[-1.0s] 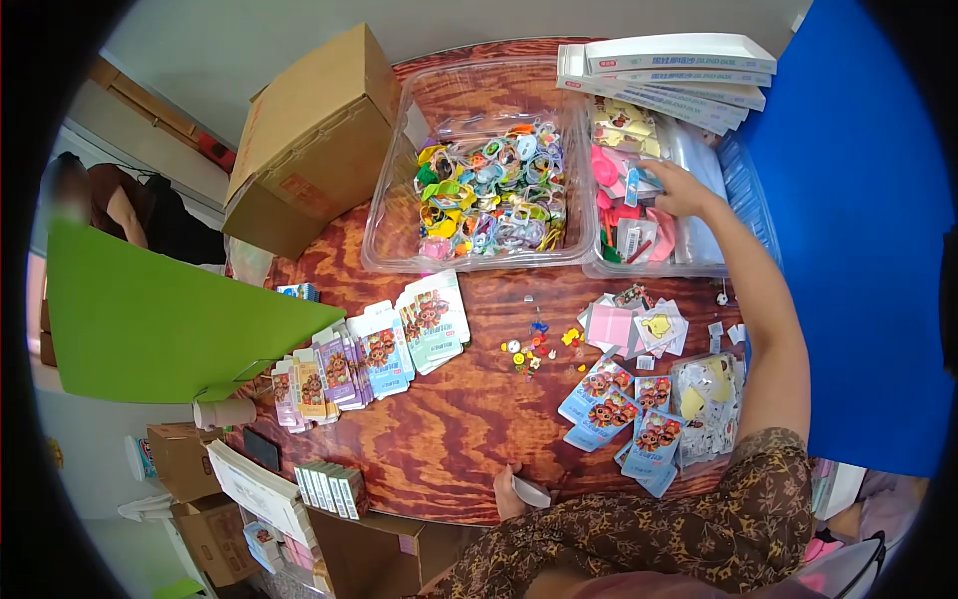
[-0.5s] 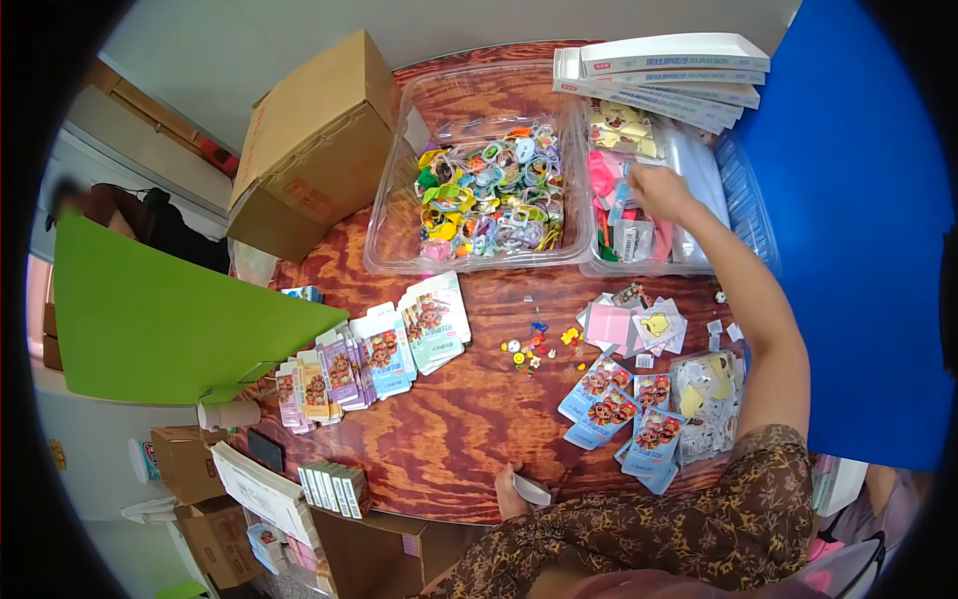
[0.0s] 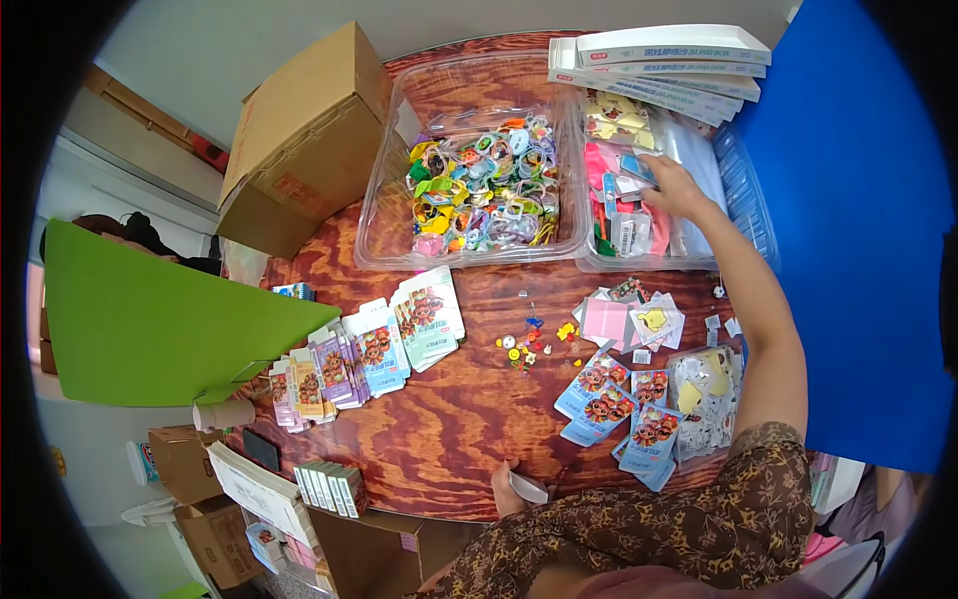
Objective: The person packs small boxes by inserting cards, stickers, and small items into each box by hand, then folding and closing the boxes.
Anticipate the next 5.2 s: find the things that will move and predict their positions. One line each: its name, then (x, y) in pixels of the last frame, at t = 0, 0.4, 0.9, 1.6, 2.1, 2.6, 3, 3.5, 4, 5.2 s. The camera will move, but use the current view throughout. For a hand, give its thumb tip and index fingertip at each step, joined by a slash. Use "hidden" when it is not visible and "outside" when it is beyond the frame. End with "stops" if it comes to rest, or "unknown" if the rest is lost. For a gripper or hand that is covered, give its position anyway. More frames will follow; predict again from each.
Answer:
small open card box: (528, 487) (528, 488) (528, 489) (530, 493) (532, 494) (537, 481) (534, 478) (538, 468) (532, 488) (535, 483)
clear plastic bag of small packets: (629, 195) (626, 194) (620, 187) (620, 187) (620, 187) (620, 187) (620, 187) (620, 187) (613, 171) (614, 159)
left hand: (502, 461)/(516, 462) (506, 461)/(516, 461) (513, 467)/(512, 459) (513, 474)/(509, 465) (524, 478)/(515, 470) (540, 477)/(530, 461) (543, 479)/(528, 460) (544, 472)/(529, 462) (533, 477)/(519, 468) (539, 484)/(516, 467)
right hand: (651, 187)/(638, 157) (650, 196)/(626, 163) (647, 181)/(625, 154) (639, 168)/(613, 147) (635, 160)/(609, 142) (649, 147)/(615, 126) (650, 150)/(618, 126) (643, 127)/(610, 109) (632, 136)/(602, 110) (648, 141)/(638, 114)

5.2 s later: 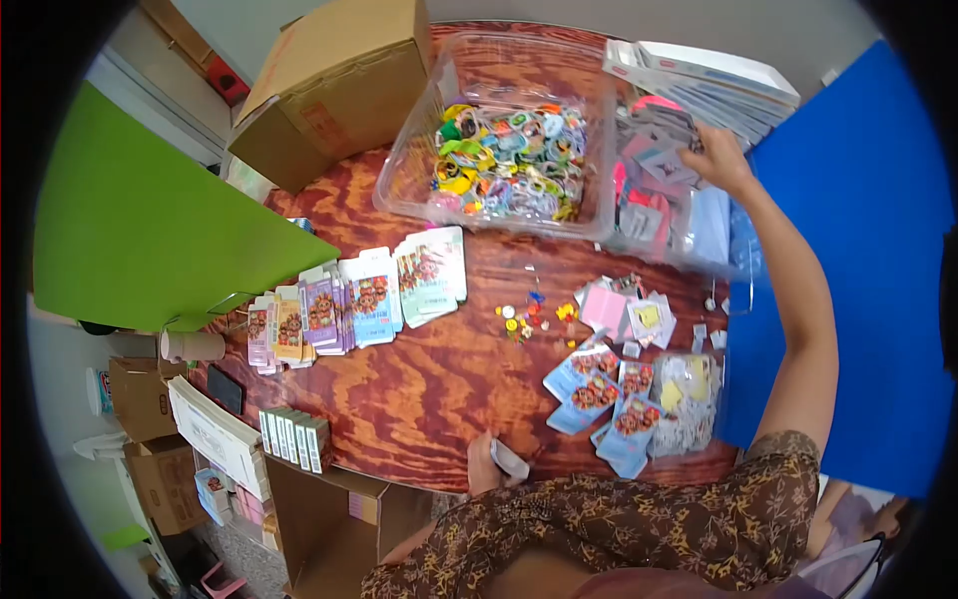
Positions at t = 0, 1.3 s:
clear plastic bag of small packets: (659, 157) (659, 331)
right hand: (682, 152)/(678, 126) (667, 312)/(651, 283)

